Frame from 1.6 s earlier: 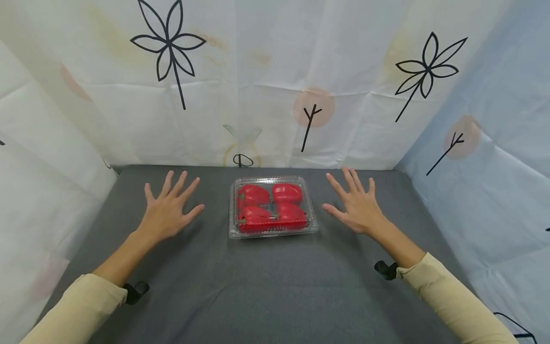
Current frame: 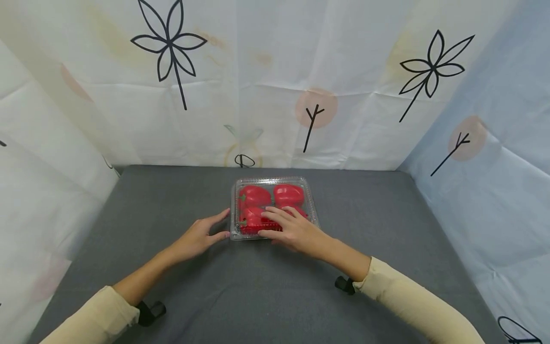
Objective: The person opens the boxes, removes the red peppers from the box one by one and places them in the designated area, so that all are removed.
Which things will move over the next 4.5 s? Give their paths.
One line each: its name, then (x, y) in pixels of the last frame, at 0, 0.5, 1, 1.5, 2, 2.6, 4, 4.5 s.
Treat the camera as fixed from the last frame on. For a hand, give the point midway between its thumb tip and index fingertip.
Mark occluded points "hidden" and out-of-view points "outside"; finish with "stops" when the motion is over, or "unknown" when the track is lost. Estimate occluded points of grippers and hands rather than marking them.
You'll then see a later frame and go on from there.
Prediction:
right hand: (265, 241) (256, 242) (251, 241) stops

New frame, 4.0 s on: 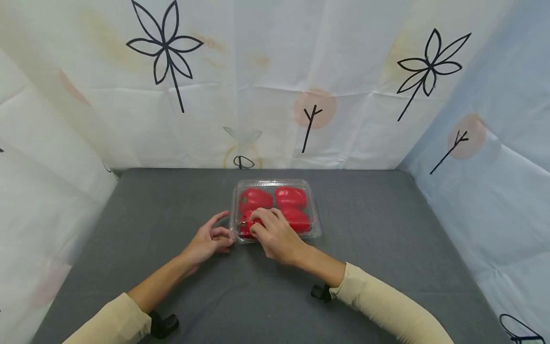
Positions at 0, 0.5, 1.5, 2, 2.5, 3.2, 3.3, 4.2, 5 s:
red bell pepper: (296, 220) (296, 220) (296, 220) (296, 220) (296, 220) (296, 220) (296, 220) (295, 235) (297, 245)
red bell pepper: (290, 198) (290, 198) (290, 198) (290, 198) (290, 198) (290, 198) (290, 198) (292, 208) (295, 217)
red bell pepper: (247, 224) (247, 224) (247, 224) (247, 224) (247, 224) (247, 224) (247, 224) (257, 236) (258, 245)
red bell pepper: (257, 199) (257, 199) (257, 199) (257, 199) (257, 199) (257, 199) (257, 199) (256, 208) (257, 217)
right hand: (250, 238) (250, 240) (291, 220) (297, 219) (301, 221) (303, 220) (304, 217) (320, 180) (318, 166)

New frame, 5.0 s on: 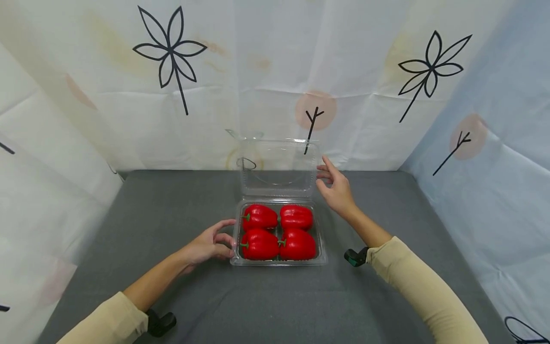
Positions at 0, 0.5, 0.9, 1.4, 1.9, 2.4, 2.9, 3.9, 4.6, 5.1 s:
clear plastic clamshell box: (278, 218) (280, 227) (281, 232) stops
red bell pepper: (298, 245) (301, 259) (303, 262) (302, 262) (302, 262) (302, 262) (302, 262) (300, 259) (300, 256) (308, 247)
red bell pepper: (297, 217) (300, 228) stops
red bell pepper: (260, 245) (261, 257) stops
red bell pepper: (260, 217) (262, 227) stops
right hand: (320, 167) (317, 180) (313, 189) (307, 197) (309, 197) (303, 241) (298, 257) (294, 261) (296, 256) (305, 243)

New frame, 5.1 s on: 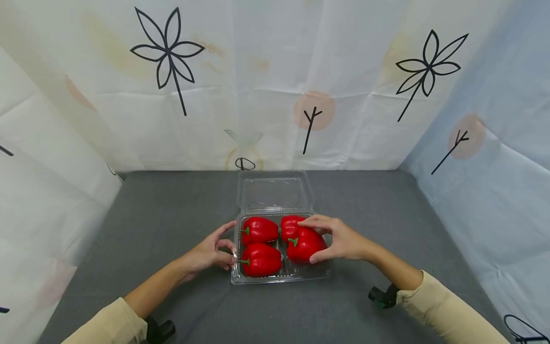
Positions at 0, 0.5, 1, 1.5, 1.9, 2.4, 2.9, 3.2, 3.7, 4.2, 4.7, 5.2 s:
red bell pepper: (306, 247) (320, 226) (336, 209) (352, 197) (359, 198) stops
right hand: (303, 242) (317, 225) (335, 207) (352, 193) (360, 191) (361, 189) (360, 186) (351, 183) (314, 203) (297, 225) (294, 230) (295, 231)

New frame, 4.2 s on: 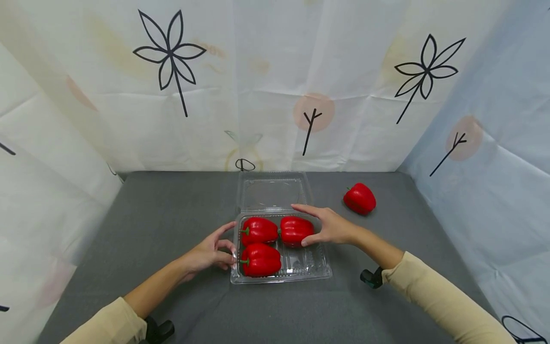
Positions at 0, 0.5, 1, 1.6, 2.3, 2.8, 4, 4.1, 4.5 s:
red bell pepper: (297, 230) (296, 231) (296, 231) (295, 230) (304, 222) (316, 216) (342, 211) stops
right hand: (296, 226) (293, 230) (294, 231) (294, 230) (302, 223) (316, 217) (345, 212) stops

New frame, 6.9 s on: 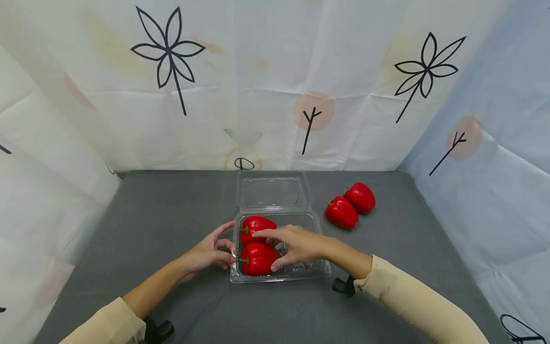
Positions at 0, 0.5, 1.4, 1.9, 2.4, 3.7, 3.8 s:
red bell pepper: (260, 259) (260, 260) (260, 259) (263, 257) (266, 256) (329, 222) (338, 218)
right hand: (261, 254) (258, 259) (258, 258) (261, 257) (265, 254) (333, 224) (341, 220)

